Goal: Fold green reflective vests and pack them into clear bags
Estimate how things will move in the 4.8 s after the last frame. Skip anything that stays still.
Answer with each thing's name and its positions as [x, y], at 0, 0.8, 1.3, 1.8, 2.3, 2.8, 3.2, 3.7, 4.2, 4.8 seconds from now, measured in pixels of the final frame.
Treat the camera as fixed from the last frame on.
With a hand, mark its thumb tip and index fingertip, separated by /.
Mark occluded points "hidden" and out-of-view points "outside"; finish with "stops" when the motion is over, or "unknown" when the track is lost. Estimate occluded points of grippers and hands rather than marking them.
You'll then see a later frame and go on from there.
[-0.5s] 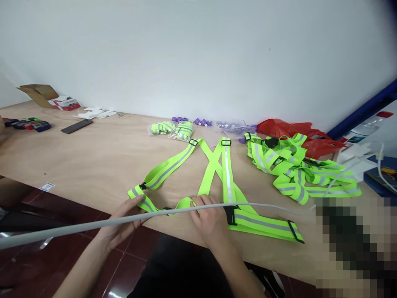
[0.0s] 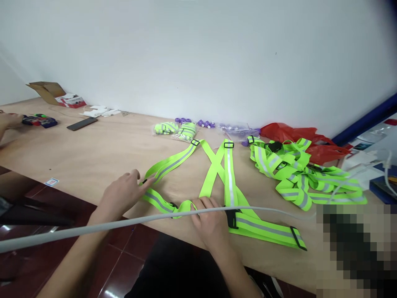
left hand: [147, 180]/[138, 182] [151, 171]/[157, 158] [152, 165]/[157, 158] [148, 165]/[154, 167] [148, 189]/[154, 168] [150, 213]/[163, 198] [152, 206]/[164, 199] [197, 205]/[202, 194] [165, 207]/[171, 185] [160, 202]/[169, 190]
right hand: [195, 205]/[192, 206] [197, 206]/[193, 194] [189, 219]/[186, 195] [195, 218]/[190, 204] [209, 212]/[206, 199] [244, 226]/[237, 210] [243, 223]/[234, 205] [238, 221]/[231, 206] [280, 242]/[280, 218] [291, 244]/[284, 224]

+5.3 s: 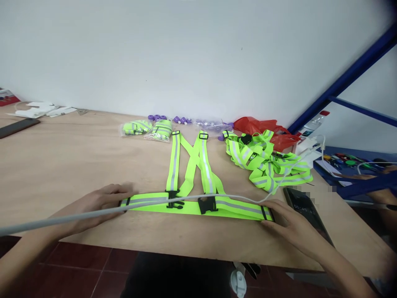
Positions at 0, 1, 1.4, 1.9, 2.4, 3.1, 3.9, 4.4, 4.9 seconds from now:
green reflective strap vest with black buckle: [191, 185] [191, 183] [192, 175] [190, 176] [190, 175] [191, 177] [190, 177] [191, 183] [188, 181]
left hand: [125, 207]/[137, 194] [179, 217]/[181, 196] [181, 204]/[184, 186] [180, 198]/[181, 184] [184, 200]/[179, 186] [183, 210]/[185, 182] [137, 204]/[147, 190] [128, 210]/[143, 196] [129, 207]/[136, 195]
right hand: [261, 217]/[256, 204] [208, 213]/[199, 189] [210, 196]/[202, 179] [208, 197]/[204, 182] [204, 198]/[202, 182] [203, 204]/[199, 182] [249, 212]/[246, 197] [255, 216]/[248, 203] [253, 220]/[243, 203]

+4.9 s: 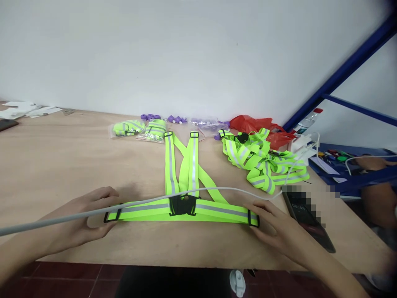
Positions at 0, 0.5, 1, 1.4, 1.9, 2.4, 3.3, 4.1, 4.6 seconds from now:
green reflective strap vest with black buckle: [184, 185] [182, 188] [179, 192] [181, 194] [182, 196] [183, 195] [183, 192] [186, 191] [189, 188]
left hand: [118, 218]/[126, 204] [122, 219]/[132, 198] unknown
right hand: [253, 224]/[241, 206] [249, 224]/[239, 209] [256, 224]/[242, 209] [252, 231]/[241, 213] [249, 239]/[239, 214] [237, 240]/[230, 207] [194, 194]/[183, 185] [191, 167]/[187, 168] [200, 143]/[197, 137]

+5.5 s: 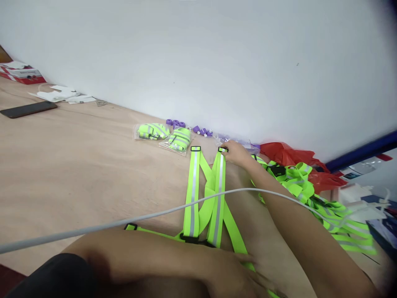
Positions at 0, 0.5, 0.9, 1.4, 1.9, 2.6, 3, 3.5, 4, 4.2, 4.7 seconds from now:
green reflective strap vest with black buckle: [206, 217] [206, 217] [206, 216] [205, 215] [203, 216] [202, 235] [201, 238] [201, 244] [202, 248] [200, 247] [201, 244]
left hand: outside outside outside outside [205, 273]/[219, 267] [205, 288]/[222, 284] [204, 288]/[218, 285] outside outside outside outside
right hand: [224, 152]/[220, 148] [226, 146]/[223, 142] [225, 143]/[222, 139] [232, 149]/[229, 144] [234, 152]/[229, 146] [230, 158]/[226, 154] [236, 158]/[232, 155] [226, 163]/[223, 160] [206, 157]/[203, 148] [188, 162]/[186, 155] [199, 159]/[196, 158]

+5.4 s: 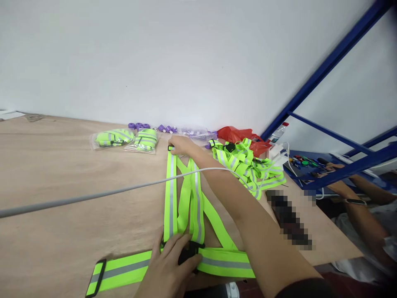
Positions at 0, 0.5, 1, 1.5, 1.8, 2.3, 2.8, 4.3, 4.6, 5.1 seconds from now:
left hand: [179, 262]/[200, 254] [189, 268]/[202, 258] [194, 259]/[205, 253] [196, 263]/[209, 255] [193, 266]/[209, 253] [189, 264]/[206, 244] [189, 263]/[205, 242] unknown
right hand: [173, 151]/[170, 148] [173, 150]/[170, 147] [164, 156]/[162, 151] [175, 175]/[178, 161] [175, 169]/[176, 159] [176, 163]/[174, 156] [176, 164]/[173, 156] [253, 283]/[255, 252] [243, 282]/[249, 250] [238, 278]/[239, 248]

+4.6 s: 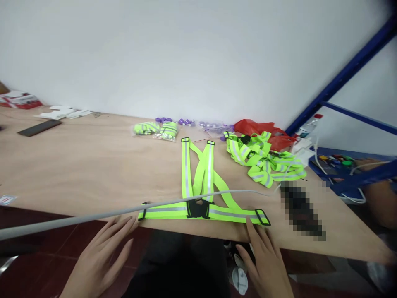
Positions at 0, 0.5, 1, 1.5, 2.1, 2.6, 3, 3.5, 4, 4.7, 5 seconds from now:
left hand: [126, 242]/[138, 219] [146, 232]/[153, 208] [152, 220]/[162, 208] [152, 206]/[156, 201] [189, 228]/[187, 199] [187, 220]/[186, 195] [184, 215]/[186, 194] [167, 201]/[174, 185] [157, 198]/[164, 182] [166, 205]/[166, 180] [164, 202]/[166, 181]
right hand: [240, 243]/[247, 218] [235, 239]/[238, 215] [235, 239]/[236, 216] [236, 240]/[235, 217] [228, 233]/[231, 210] [228, 222]/[234, 199] [215, 221]/[216, 197] [235, 217]/[234, 199] [251, 218]/[251, 198] [247, 219]/[251, 199] [248, 220]/[255, 200]

